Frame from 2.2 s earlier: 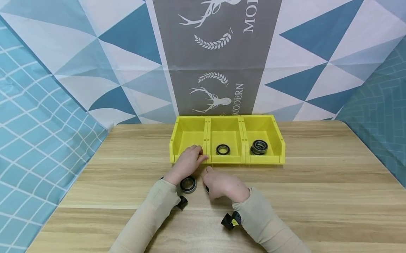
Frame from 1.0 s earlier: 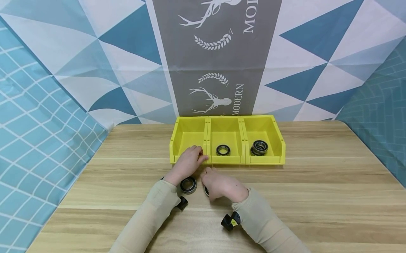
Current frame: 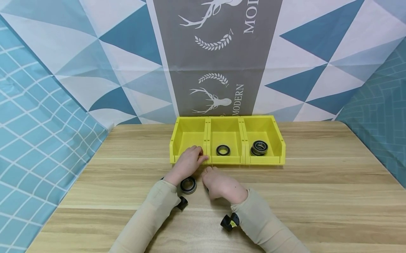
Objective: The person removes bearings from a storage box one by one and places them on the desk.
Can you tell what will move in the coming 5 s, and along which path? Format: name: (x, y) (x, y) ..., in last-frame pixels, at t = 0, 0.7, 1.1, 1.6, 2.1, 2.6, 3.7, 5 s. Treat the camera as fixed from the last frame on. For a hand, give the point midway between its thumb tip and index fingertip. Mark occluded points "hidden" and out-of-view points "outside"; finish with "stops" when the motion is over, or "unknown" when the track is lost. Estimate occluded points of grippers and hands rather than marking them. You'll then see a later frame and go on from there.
right hand: (204, 187) (204, 186) (204, 186) (204, 186) (204, 186) (202, 186) (213, 149) (213, 149)

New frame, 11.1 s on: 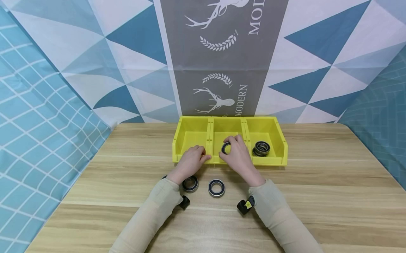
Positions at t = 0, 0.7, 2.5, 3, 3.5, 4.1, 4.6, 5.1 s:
black and silver ring bearing: (228, 149) (230, 155) (237, 177) (240, 181) (239, 182) stops
right hand: (219, 148) (220, 154) (230, 183) (233, 188) (232, 190) (232, 190) (231, 190) (233, 181)

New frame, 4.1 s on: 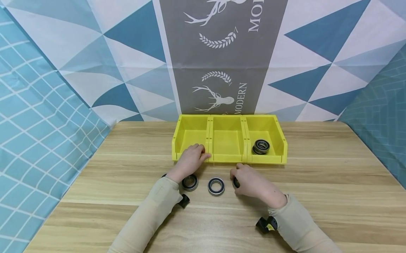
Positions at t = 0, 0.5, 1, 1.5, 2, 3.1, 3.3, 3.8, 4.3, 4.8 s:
right hand: (231, 188) (230, 188) (232, 179) (246, 158) (256, 144) (253, 145) (252, 145) (252, 145) (253, 143) (254, 142)

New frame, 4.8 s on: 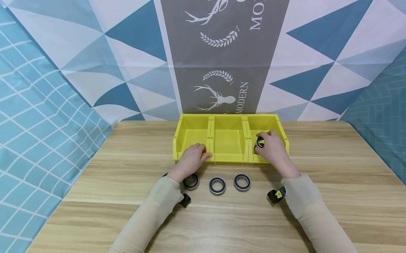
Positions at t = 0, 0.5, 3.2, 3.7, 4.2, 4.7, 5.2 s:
black and silver ring bearing: (263, 143) (262, 143) (261, 176) stops
right hand: (255, 141) (257, 142) (254, 179) (255, 182) (254, 183) (253, 183) (252, 179)

